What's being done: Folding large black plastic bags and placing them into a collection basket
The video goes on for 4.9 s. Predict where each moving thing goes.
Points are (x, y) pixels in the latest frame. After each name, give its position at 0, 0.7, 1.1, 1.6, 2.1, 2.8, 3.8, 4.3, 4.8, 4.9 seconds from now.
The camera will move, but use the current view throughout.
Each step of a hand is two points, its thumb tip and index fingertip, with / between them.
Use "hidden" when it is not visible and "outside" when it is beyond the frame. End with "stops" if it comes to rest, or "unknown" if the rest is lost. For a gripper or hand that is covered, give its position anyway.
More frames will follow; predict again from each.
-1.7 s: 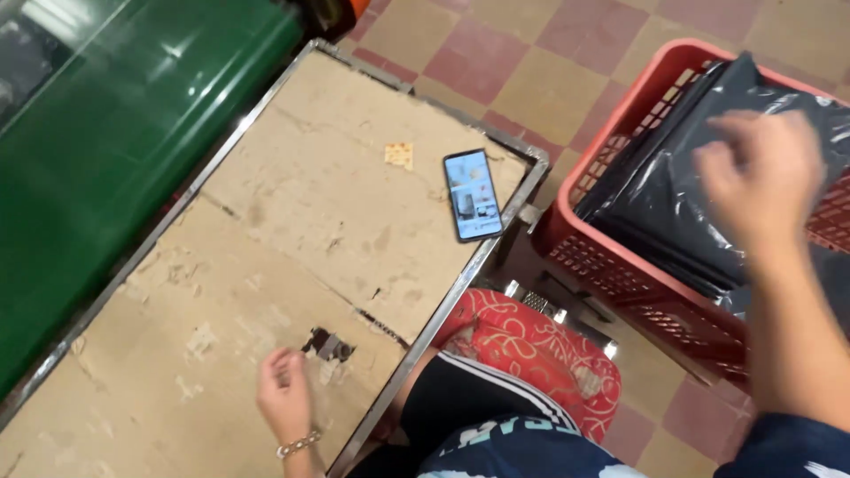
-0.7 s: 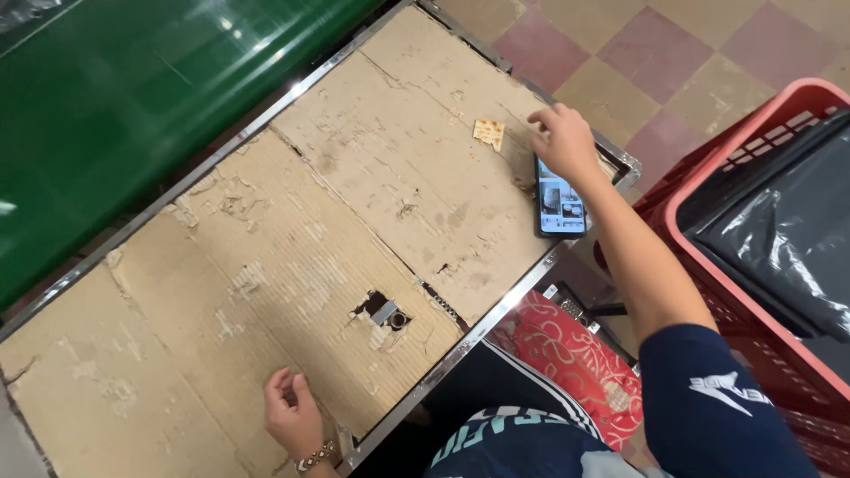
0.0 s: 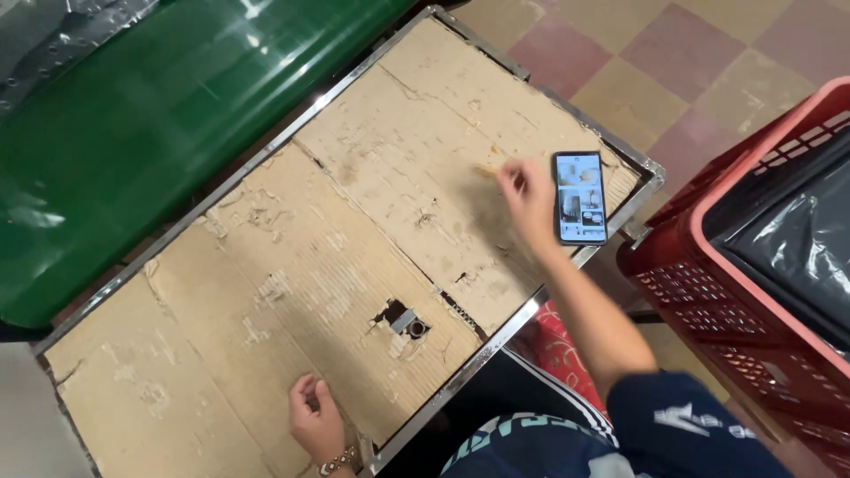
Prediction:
large black plastic bag: (56, 40) (56, 40) (104, 214) (160, 241) (53, 64) hidden hidden hidden (255, 329) (295, 357)
left hand: (319, 382)/(312, 376) (320, 379)/(314, 374) (322, 377)/(316, 372) (324, 381)/(318, 376) (326, 379)/(320, 374) (309, 360)/(303, 354) (143, 230)/(179, 209) (165, 311)/(173, 279) outside outside
right hand: (502, 180)/(502, 183) outside unknown

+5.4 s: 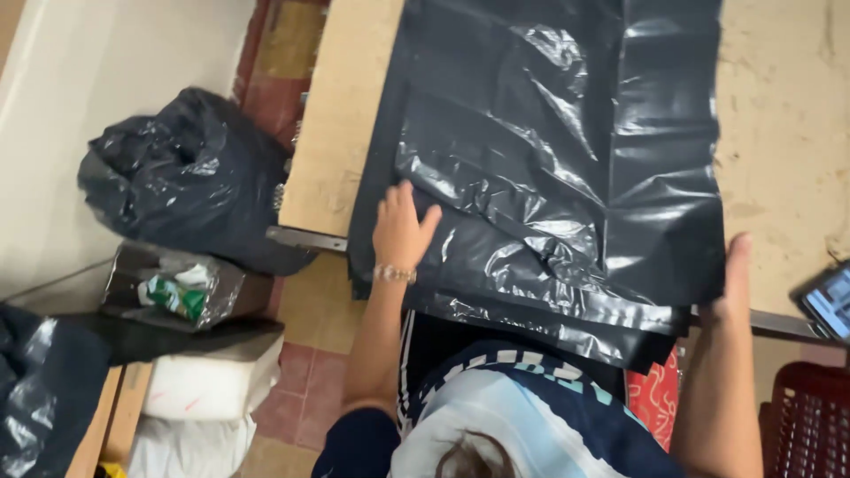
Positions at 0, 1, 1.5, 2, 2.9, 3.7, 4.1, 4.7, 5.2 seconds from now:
large black plastic bag: (551, 159) (540, 137) (559, 104) (553, 169) (553, 82) (518, 126) (524, 117) (536, 168) (534, 171)
left hand: (437, 213)/(414, 193) (378, 222)/(365, 222) (378, 211)/(368, 225) (317, 169)/(333, 161) (380, 172)/(372, 173) (547, 128)/(546, 86) (547, 119)/(544, 77) (437, 77)/(422, 65) (365, 82)/(367, 57)
right hand: (733, 236)/(696, 229) (682, 301)/(676, 293) (702, 259)/(734, 225) outside (703, 211)/(721, 202) (653, 45)/(684, 20) (656, 38)/(690, 33) (691, 106)/(687, 93) (726, 113)/(704, 100)

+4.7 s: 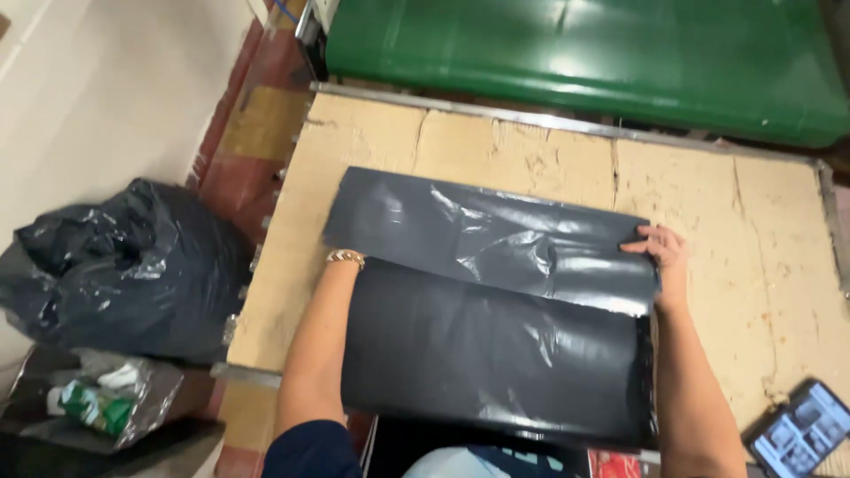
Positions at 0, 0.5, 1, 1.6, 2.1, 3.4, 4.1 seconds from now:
large black plastic bag: (494, 305) (492, 309) (500, 316) (494, 315) (490, 321) (487, 305) (538, 338)
left hand: (398, 210)/(384, 195) (326, 215)/(330, 191) (390, 205)/(387, 182) (320, 265)/(325, 271) (401, 343)/(402, 331) (390, 349)/(386, 318) (455, 301)/(453, 322)
right hand: (630, 255)/(626, 244) (660, 261)/(641, 249) (612, 233)/(617, 211) (697, 312)/(698, 323) (569, 390)/(574, 372) (499, 339)/(527, 300) (545, 386)/(518, 381)

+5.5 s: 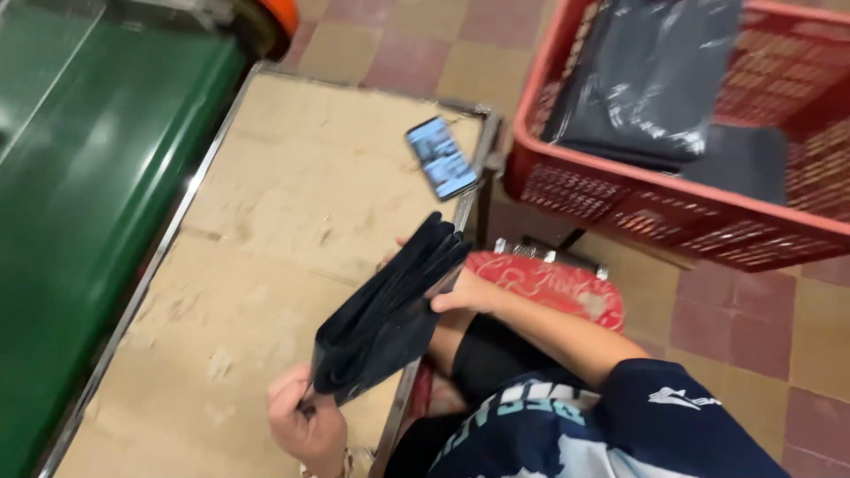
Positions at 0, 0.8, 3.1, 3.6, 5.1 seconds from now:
large black plastic bag: (388, 312) outside (643, 93) stops
left hand: (317, 369)/(306, 373) (763, 154)/(747, 122) (383, 300)/(382, 298) (508, 204)/(503, 197) (625, 187)/(623, 170)
right hand: (433, 300)/(421, 256) outside unknown

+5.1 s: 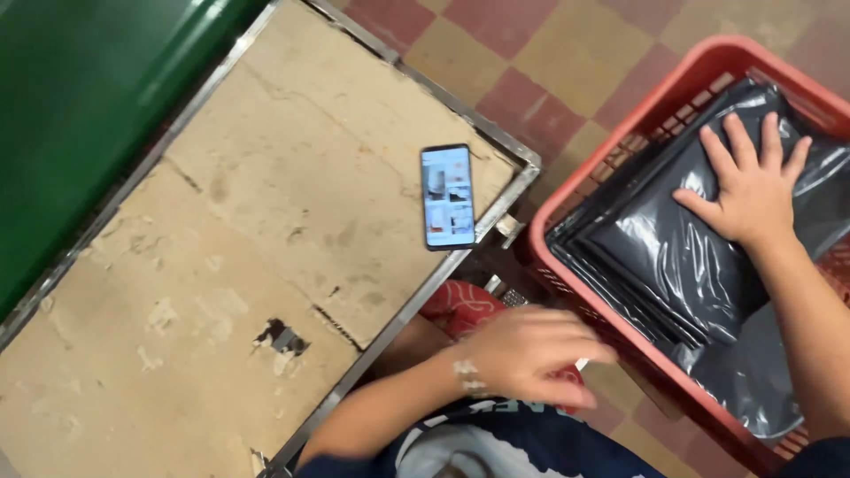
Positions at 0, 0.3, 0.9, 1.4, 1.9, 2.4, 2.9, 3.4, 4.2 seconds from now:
large black plastic bag: hidden hidden hidden outside outside (41, 474) (90, 404) (93, 344) (91, 373)
left hand: (584, 406)/(605, 364) (292, 409)/(302, 388) (150, 311)/(157, 302) (38, 281)/(74, 252) (20, 324)/(47, 317) outside outside outside outside
right hand: (676, 196)/(704, 130) (681, 184)/(704, 129) (210, 330)/(202, 324) (208, 332)/(208, 334) (223, 295)/(223, 292) (269, 307)/(258, 293) (282, 235)/(285, 234) (287, 254)/(301, 224) (311, 277)/(303, 254)

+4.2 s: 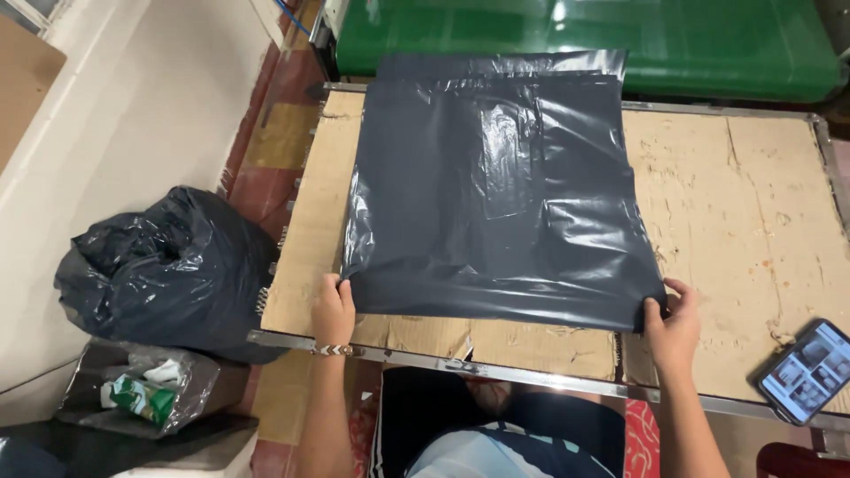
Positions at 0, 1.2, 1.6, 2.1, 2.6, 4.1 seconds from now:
large black plastic bag: (498, 199) (484, 223) (487, 230) (501, 242) (489, 262) (483, 253)
left hand: (347, 284)/(342, 283) (494, 222)/(490, 185) (496, 195)/(489, 167) (431, 176)/(421, 160) (331, 190)/(345, 168) (334, 271)/(343, 278)
right hand: (652, 303)/(666, 285) (585, 151)/(603, 129) (600, 138)/(630, 127) (613, 158)/(618, 150) (617, 206)/(607, 198) (631, 303)/(634, 305)

